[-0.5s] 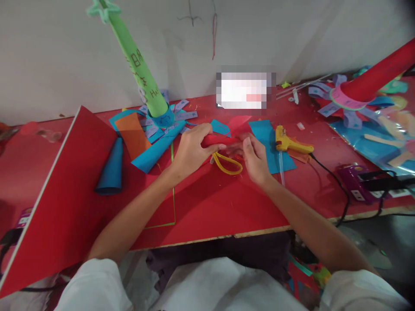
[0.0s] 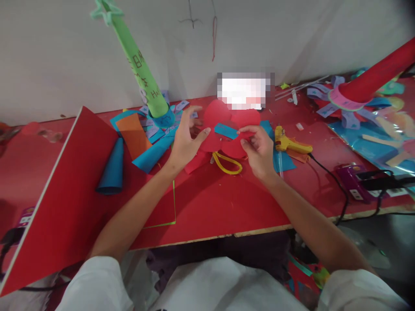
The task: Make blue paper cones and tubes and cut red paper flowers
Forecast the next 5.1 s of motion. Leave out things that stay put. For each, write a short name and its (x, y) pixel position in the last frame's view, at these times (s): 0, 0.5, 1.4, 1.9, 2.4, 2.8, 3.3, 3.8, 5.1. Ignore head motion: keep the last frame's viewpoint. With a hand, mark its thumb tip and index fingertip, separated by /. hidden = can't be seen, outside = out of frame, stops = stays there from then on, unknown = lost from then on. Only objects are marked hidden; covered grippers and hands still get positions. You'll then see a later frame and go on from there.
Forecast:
red paper flower cutout: (228, 130) (227, 134) (222, 141) (257, 68) (200, 139) (203, 162) (202, 169) (206, 187) (213, 188)
blue paper cone: (156, 151) (156, 151) (152, 104) (203, 148) (208, 139) (200, 143) (200, 143) (204, 159) (213, 171)
right hand: (241, 139)/(240, 133) (242, 143)/(241, 125) (240, 146)/(239, 121) (310, 53)/(291, 9) (221, 145)/(210, 107) (220, 162)/(208, 137) (209, 163)/(205, 142) (202, 183)/(198, 159) (210, 192)/(202, 172)

